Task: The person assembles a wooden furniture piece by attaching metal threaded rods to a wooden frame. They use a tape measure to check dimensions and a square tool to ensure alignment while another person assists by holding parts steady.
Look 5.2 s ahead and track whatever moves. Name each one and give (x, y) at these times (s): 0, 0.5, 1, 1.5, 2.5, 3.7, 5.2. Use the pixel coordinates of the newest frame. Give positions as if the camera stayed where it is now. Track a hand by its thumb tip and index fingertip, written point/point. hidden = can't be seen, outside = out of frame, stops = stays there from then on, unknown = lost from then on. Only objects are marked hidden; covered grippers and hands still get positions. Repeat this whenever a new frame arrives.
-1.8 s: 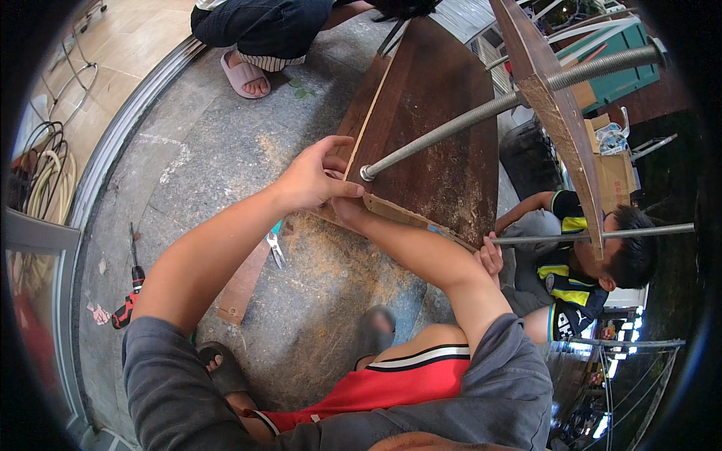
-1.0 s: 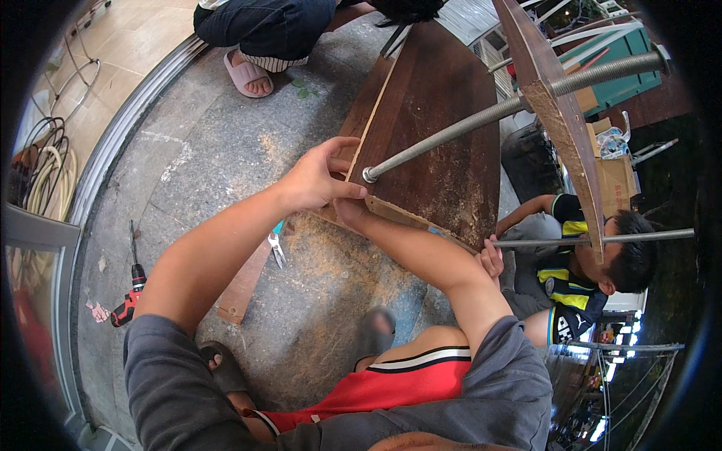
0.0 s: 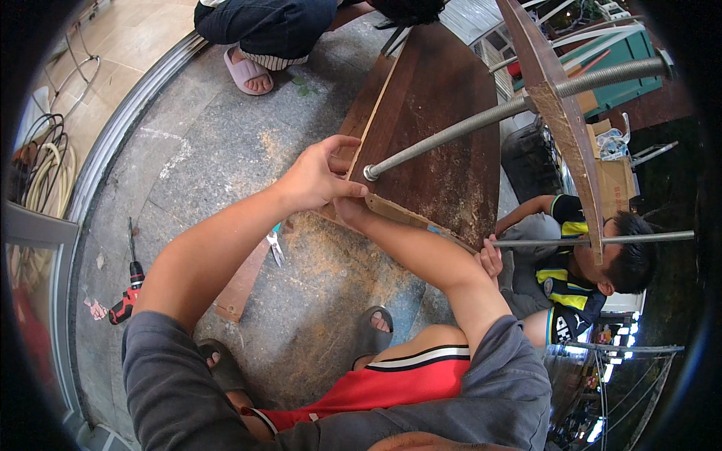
dark brown wooden shelf board: (434, 134) (434, 134) (435, 134) (434, 134) (430, 131) (428, 141) (425, 146)
left hand: (363, 193)/(359, 144) (364, 192)/(359, 143) (364, 191)/(361, 142) (364, 192)/(361, 143) (343, 191)/(353, 171) (313, 210)/(308, 199) (318, 204)/(318, 196)
right hand: (327, 174)/(321, 173) (326, 174)/(318, 171) (325, 175)/(317, 172) (326, 172)/(317, 176) (325, 174)/(317, 164) (332, 201)/(344, 188) (363, 181)/(374, 165)

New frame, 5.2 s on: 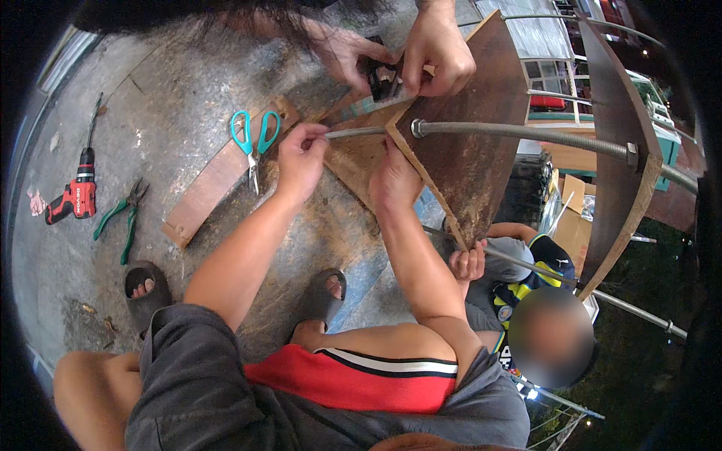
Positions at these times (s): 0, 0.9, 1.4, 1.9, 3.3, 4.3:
dark brown wooden shelf board: (468, 130) (469, 132) (469, 132) (470, 132) (470, 131) (481, 110)
left hand: (325, 138)/(327, 129) (380, 144)/(385, 132) (382, 145)/(387, 131) (392, 144)/(392, 131) (370, 144)/(373, 130) (392, 144)/(391, 121)
right hand: (389, 133)/(405, 123) (389, 137)/(386, 128) (389, 138)/(384, 129) (387, 142)/(381, 132) (387, 152)/(399, 134) (417, 133)/(424, 120)

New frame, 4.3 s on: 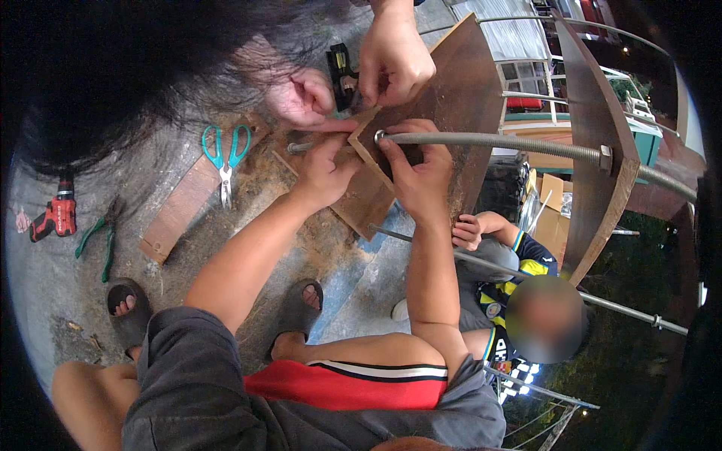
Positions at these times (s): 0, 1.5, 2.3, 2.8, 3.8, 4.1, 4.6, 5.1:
right hand: (382, 144)/(389, 130) (378, 144)/(400, 110) (379, 139)/(396, 115) (380, 150)/(392, 135) (384, 146)/(400, 120) stops

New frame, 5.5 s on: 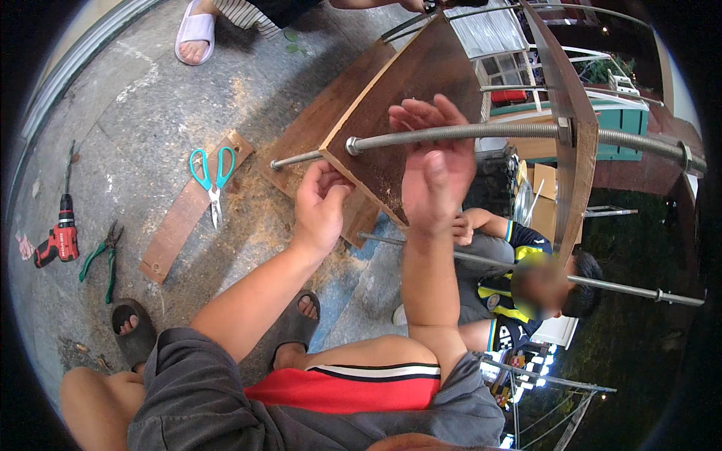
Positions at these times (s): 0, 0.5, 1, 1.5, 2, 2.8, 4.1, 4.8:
dark brown wooden shelf board: (412, 101) (414, 99) (408, 102) (424, 107) (425, 107) (420, 113) (420, 124) (415, 121)
left hand: (340, 181)/(345, 165) (353, 153)/(386, 143) (352, 148)/(386, 141) (347, 153)/(372, 153) (319, 155)/(329, 139) (334, 191)/(334, 164) (332, 197)/(333, 156) (333, 196)/(330, 159)
right hand: (427, 143)/(424, 104) (477, 113)/(444, 146) (475, 116)/(443, 146) (356, 139)/(339, 113) (366, 142)/(348, 124) (348, 170)/(368, 111) (357, 178)/(386, 134) (357, 181)/(392, 138)

